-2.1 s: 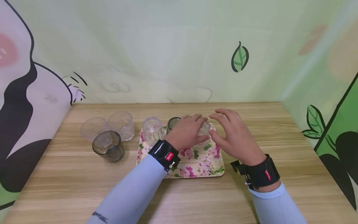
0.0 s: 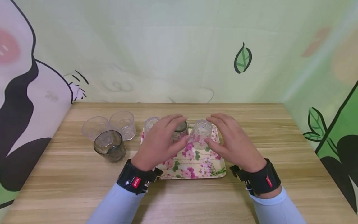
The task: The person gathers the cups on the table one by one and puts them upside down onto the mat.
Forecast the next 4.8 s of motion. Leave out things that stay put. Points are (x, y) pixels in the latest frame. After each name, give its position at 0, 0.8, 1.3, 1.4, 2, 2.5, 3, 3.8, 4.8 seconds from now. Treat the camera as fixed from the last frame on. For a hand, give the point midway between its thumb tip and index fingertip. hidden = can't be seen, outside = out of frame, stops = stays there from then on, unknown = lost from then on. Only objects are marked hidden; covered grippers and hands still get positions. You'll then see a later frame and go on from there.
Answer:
left hand: (185, 126) (183, 125) (184, 126) (184, 126) (183, 126) (182, 127) (175, 125) (155, 125) (129, 132)

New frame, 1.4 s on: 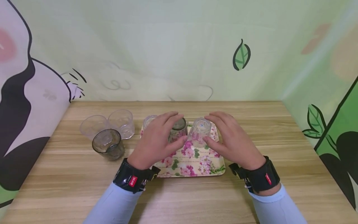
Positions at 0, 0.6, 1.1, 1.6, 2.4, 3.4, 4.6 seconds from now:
left hand: (182, 125) (181, 125) (180, 125) (173, 123) (154, 124) (127, 130) (123, 133)

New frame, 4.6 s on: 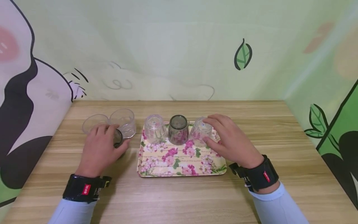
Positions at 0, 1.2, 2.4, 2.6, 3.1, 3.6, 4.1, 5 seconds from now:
smoky gray cup: (111, 143) (112, 141) (134, 137) (141, 136) (155, 136) (168, 135) (180, 137) (194, 140)
left hand: (125, 132) (124, 130) (134, 125) (140, 125) (152, 126) (162, 125) (172, 128) (187, 134)

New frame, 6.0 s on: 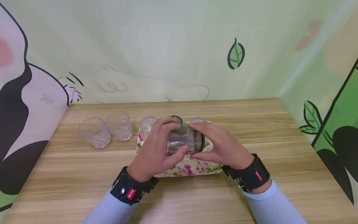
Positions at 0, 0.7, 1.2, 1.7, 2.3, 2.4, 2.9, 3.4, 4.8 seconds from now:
smoky gray cup: (186, 140) (184, 140) (193, 144) (199, 145) (203, 146) (204, 147) (203, 148) (200, 152) (199, 154)
left hand: (180, 135) (178, 134) (174, 131) (171, 130) (171, 130) (172, 130) stops
right hand: (187, 139) (188, 140) (191, 138) (193, 137) (196, 138) (196, 138) (194, 141) (191, 145) (191, 147)

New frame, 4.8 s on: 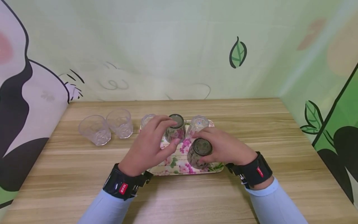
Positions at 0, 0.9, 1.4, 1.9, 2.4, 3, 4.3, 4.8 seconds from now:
left hand: (175, 130) (176, 128) (176, 128) (176, 130) (177, 130) (166, 125) (140, 120) (135, 121)
right hand: (192, 145) (192, 133) (194, 130) (193, 131) stops

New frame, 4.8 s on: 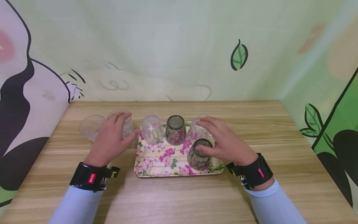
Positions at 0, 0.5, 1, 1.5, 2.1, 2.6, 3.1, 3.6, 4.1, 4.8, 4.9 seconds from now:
left hand: (136, 121) (133, 121) (132, 120) (132, 117) (132, 116) (132, 116) (132, 116) (133, 118) (135, 119) stops

